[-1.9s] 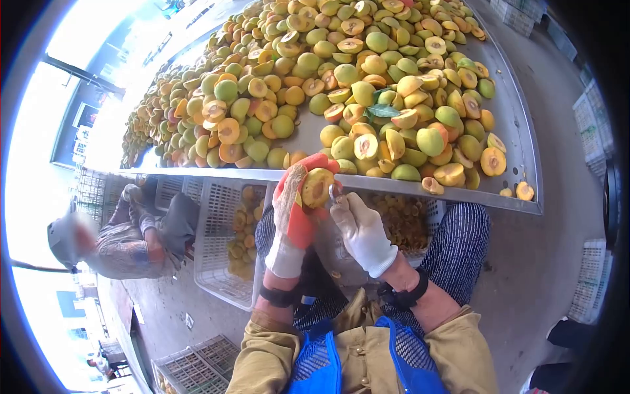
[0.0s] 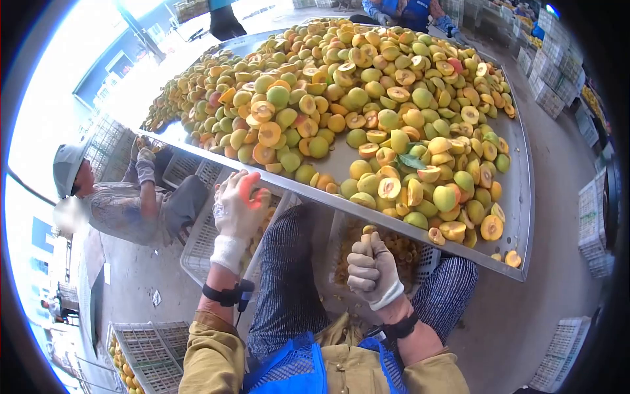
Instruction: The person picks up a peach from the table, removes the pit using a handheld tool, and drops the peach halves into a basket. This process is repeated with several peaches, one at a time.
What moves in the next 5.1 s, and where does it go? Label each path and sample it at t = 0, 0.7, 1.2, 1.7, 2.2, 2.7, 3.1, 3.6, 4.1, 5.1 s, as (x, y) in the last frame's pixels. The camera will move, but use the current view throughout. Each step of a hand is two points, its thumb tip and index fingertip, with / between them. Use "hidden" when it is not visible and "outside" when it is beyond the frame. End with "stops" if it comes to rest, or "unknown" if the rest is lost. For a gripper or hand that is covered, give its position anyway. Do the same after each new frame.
metal pitting tool: (367, 239) (358, 240) (367, 221) (359, 227) (347, 234) (345, 233) (354, 228) (341, 237) stops
small orange peach half: (324, 182) (341, 159) (338, 190) (357, 219) (352, 224) (346, 225) (340, 220) (343, 229) stops
left hand: (273, 187)/(271, 179) (341, 158)/(352, 146) (329, 172)/(347, 170) (344, 207)/(363, 200) (348, 209)/(360, 212) (341, 217)/(353, 201) (327, 204)/(349, 201) (331, 202)/(356, 220) (339, 209)/(357, 215) (344, 219)/(356, 213)
right hand: (376, 233)/(363, 250) (365, 234)/(350, 252) (362, 230)/(355, 242) (356, 232)/(357, 230) (344, 243)/(356, 240) (345, 236)/(345, 241) (354, 235)/(347, 250) (336, 250)/(349, 248) (339, 246)/(346, 244) (340, 240)/(344, 245)

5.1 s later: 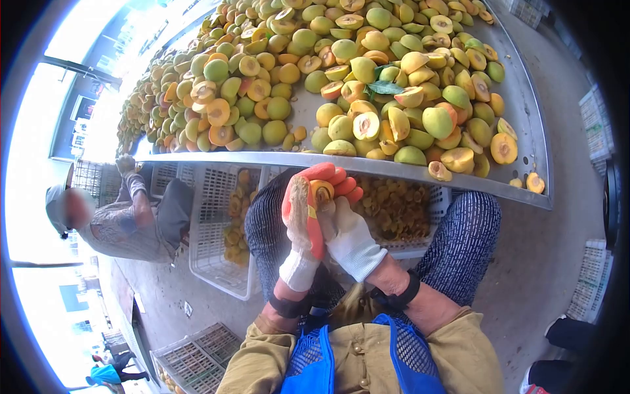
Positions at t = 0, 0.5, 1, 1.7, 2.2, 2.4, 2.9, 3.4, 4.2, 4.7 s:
metal pitting tool: (324, 199) (322, 207) (329, 206) (339, 206) (337, 188) (341, 173) (334, 181) (333, 190) (321, 199) hidden
yellow peach half: (329, 113) (329, 113) (329, 113) (329, 113) (295, 104) (296, 144) (310, 173) (334, 178) (333, 187) (335, 187)
left hand: (309, 184)/(327, 170) (309, 186)/(329, 170) (324, 198)/(339, 202) (326, 115)/(341, 103) (294, 99)/(300, 90) (271, 128)/(290, 109) (291, 172)/(305, 139) (313, 169)/(331, 154) (312, 173)/(327, 159) (315, 175)/(329, 156)
right hand: (319, 207)/(330, 209) (320, 212)/(321, 215) (330, 228)/(329, 259) (351, 191)/(335, 222) (342, 190)/(330, 214) (340, 186)/(333, 202) (332, 192)/(334, 199) (329, 196)/(335, 200) (318, 205)/(307, 199) (321, 199)/(301, 194)

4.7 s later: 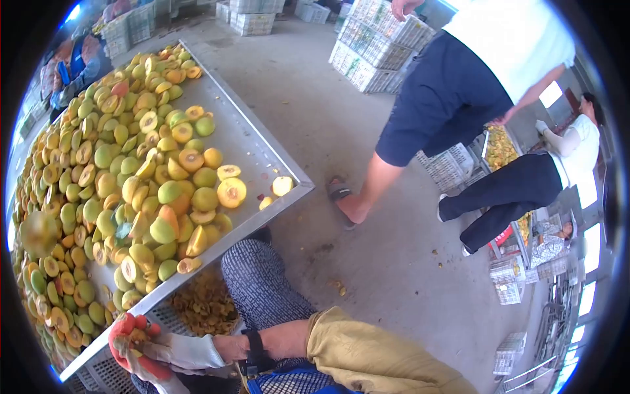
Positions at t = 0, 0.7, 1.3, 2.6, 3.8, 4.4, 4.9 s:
metal pitting tool: hidden hidden (158, 347) (144, 332) hidden hidden hidden
green peach half: (121, 299) (121, 299) (121, 299) (136, 333) hidden hidden hidden
left hand: (120, 339)/(120, 319) (131, 355)/(141, 347) (101, 335)/(93, 323) (111, 332)/(115, 322) (125, 332)/(132, 322) (128, 343)/(132, 337) (123, 337)/(132, 326)
right hand: (143, 346)/(135, 350) (148, 356)/(176, 376) (155, 328)/(166, 355) (147, 343)/(151, 339) (147, 344)/(168, 362) (152, 347)/(168, 363) (158, 353)/(153, 345)

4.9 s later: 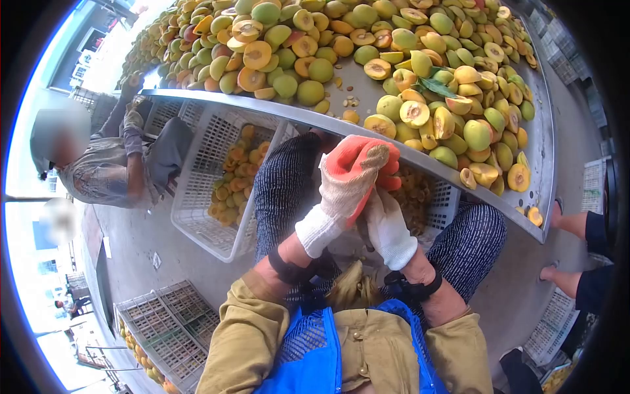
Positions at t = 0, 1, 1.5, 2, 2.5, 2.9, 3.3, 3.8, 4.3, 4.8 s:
metal pitting tool: hidden (380, 182) (384, 180) (369, 182) (361, 185) (406, 165) (425, 146) (446, 150) (422, 157) (375, 179)
green peach half: hidden (398, 159) (387, 148) hidden hidden hidden hidden hidden hidden hidden
yellow-green peach half: (380, 126) (380, 126) (380, 126) (380, 126) (380, 126) (381, 121) (399, 139) (412, 147) (380, 157) (379, 170)
left hand: (384, 147)/(390, 150) (393, 145)/(404, 154) (367, 119)/(389, 125) (256, 213)/(247, 196) (251, 189)/(246, 170) (384, 115)/(390, 99) (392, 138)/(397, 117) (410, 153)/(410, 124) (375, 135)/(389, 130) (372, 145)/(395, 150)
right hand: (363, 191)/(359, 178) (396, 173)/(386, 213) (406, 181)/(386, 216) (374, 181)/(364, 207) (364, 185)/(354, 211) (408, 170)/(389, 188) (414, 153)/(414, 161) (425, 152)/(426, 158) (414, 172)/(402, 176) (371, 194)/(379, 193)

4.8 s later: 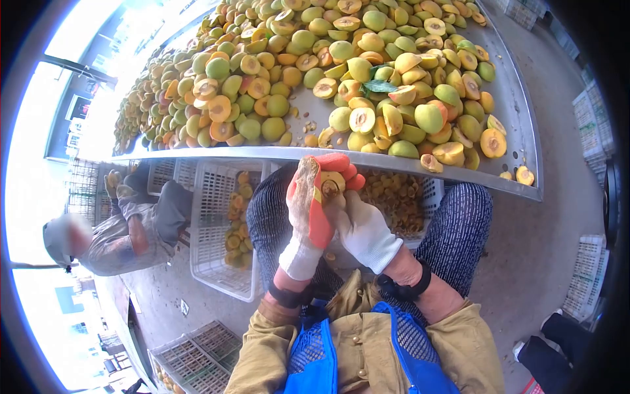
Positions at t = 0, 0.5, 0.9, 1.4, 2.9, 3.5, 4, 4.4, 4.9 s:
metal pitting tool: (333, 192) (331, 199) hidden hidden (332, 188) (330, 213) (340, 198) (336, 180) (326, 193)
pale-fleshed peach half: (362, 120) (362, 120) (362, 120) (362, 120) (330, 179) (311, 190) hidden hidden hidden
yellow-orange peach half: hidden hidden hidden hidden (340, 124) (340, 124) (342, 117) (328, 175) (323, 187)
left hand: (308, 166)/(338, 163) (308, 175)/(328, 156) (326, 174)/(342, 186) (311, 166)/(339, 179) (317, 171)/(337, 157) (283, 166)/(310, 173) (342, 120)/(342, 97) (323, 154)/(335, 145) (304, 171)/(332, 162)
right hand: (331, 207)/(342, 203) (329, 207)/(324, 210) (326, 212)/(332, 246) (346, 203)/(350, 245) (331, 197)/(326, 195) (350, 204)/(350, 247) (348, 185)/(339, 212) (338, 188)/(335, 191) (323, 205)/(330, 202)

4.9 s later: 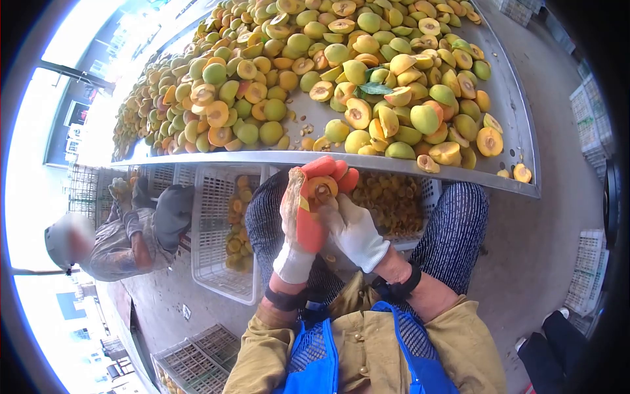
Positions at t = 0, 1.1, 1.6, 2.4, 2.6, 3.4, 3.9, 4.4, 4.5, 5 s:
metal pitting tool: (324, 196) hidden (328, 205) (353, 173) (359, 167) (331, 187) (328, 192) (330, 210) (330, 215) (333, 202)
yellow-orange peach half: (321, 190) (315, 209) hidden hidden hidden hidden hidden hidden hidden hidden
yellow-green peach half: (337, 130) (337, 130) (337, 130) (337, 129) (329, 128) (327, 183) (328, 187) hidden hidden hidden
left hand: (301, 175)/(329, 165) (303, 183)/(327, 196) (234, 168)/(245, 172) (338, 126)/(337, 110) (329, 126)/(332, 112) (311, 167)/(325, 153) (313, 168)/(330, 166) (324, 184)/(340, 186) (321, 177)/(340, 182) (310, 106)/(316, 86)
right hand: (321, 207)/(328, 205) (316, 221)/(310, 230) (341, 203)/(345, 237) (358, 174)/(345, 199) (362, 170)/(347, 194) (333, 193)/(331, 203) (328, 199)/(329, 203) (330, 205)/(330, 231) (339, 199)/(345, 237) (345, 190)/(335, 222)

